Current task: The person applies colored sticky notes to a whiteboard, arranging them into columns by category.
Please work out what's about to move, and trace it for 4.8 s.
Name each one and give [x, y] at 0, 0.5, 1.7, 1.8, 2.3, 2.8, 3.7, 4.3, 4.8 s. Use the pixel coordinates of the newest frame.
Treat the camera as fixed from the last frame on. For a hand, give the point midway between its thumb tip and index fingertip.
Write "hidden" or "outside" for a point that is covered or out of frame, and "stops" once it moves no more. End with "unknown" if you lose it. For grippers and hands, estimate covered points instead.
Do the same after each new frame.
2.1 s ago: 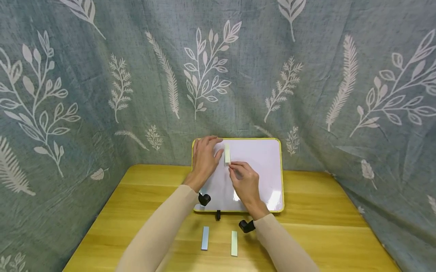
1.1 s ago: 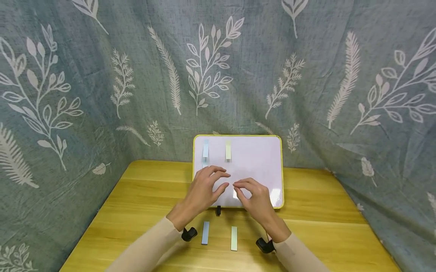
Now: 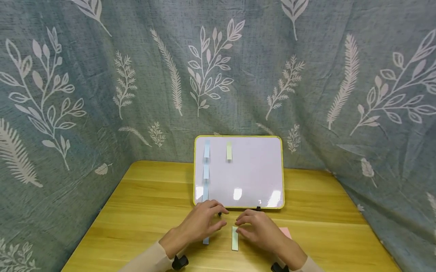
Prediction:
pale green sticky note strip: hidden hidden hidden hidden hidden [233, 238] [233, 235] [234, 232] [237, 227]
left hand: [232, 215] [233, 230] [236, 234] [236, 234] [236, 235] [236, 235] [236, 231] stops
right hand: [240, 224] [239, 237] [236, 239] [236, 239] [236, 235] [237, 232] [236, 235] [238, 228] [242, 219]

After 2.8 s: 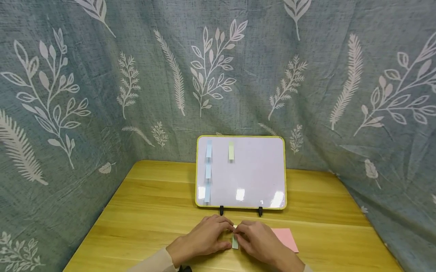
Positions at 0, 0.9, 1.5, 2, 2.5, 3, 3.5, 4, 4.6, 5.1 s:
pale green sticky note strip: [235, 237] [235, 235] [236, 231] [239, 227] [240, 224] [242, 220] [245, 211] [242, 195] [240, 184] [239, 175]
left hand: [238, 235] [238, 231] [240, 233] [241, 232] [241, 232] [241, 231] [240, 230] [241, 231] [241, 232] [241, 221]
right hand: [239, 231] [238, 234] [240, 227] [244, 219] [247, 214] [249, 209] [251, 204] [251, 195] [248, 186] [246, 180]

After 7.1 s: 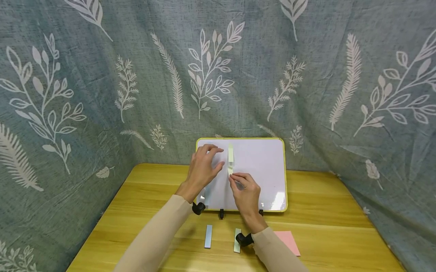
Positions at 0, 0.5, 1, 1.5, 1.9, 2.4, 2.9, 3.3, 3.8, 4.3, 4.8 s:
left hand: [228, 156] [234, 155] [235, 154] [236, 153] [236, 151] [235, 152] [235, 151] [234, 151] [233, 157] [233, 171] [235, 186]
right hand: [235, 175] [235, 177] [234, 178] [234, 178] [234, 179] [235, 181] [234, 181] [235, 182] [237, 185] [240, 189] [244, 197]

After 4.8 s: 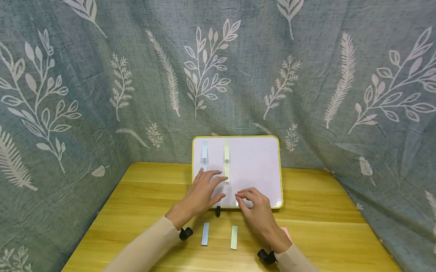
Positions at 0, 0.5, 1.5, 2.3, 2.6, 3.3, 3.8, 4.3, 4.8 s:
left hand: [231, 184] [232, 198] [234, 220] [236, 229] stops
right hand: [241, 195] [242, 204] [237, 226] [235, 237] [235, 238] [237, 232] stops

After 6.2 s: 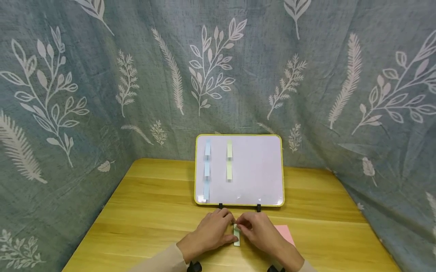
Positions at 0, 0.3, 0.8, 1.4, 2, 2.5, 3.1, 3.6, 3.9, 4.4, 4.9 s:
pale green sticky note strip: [236, 227] [237, 226] [239, 222] [240, 218] [243, 210] [241, 200] [237, 190] [232, 188] stops
left hand: [241, 228] [240, 228] [240, 228] [240, 229] [241, 228] [241, 228] [237, 212] [229, 189] [228, 182] [229, 180] [231, 179]
right hand: [241, 222] [242, 219] [245, 213] [247, 207] [250, 201] [249, 195] [245, 193] [239, 193] [235, 193] stops

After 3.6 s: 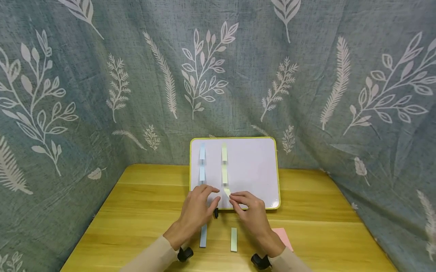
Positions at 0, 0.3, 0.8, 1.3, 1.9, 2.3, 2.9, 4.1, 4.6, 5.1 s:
left hand: [225, 193] [224, 186] [225, 183] [226, 182] [228, 182] [227, 183] [228, 183] [228, 180] [227, 185] [227, 188]
right hand: [235, 197] [231, 196] [230, 196] [230, 195] [229, 196] [228, 200] [231, 203] [231, 206] stops

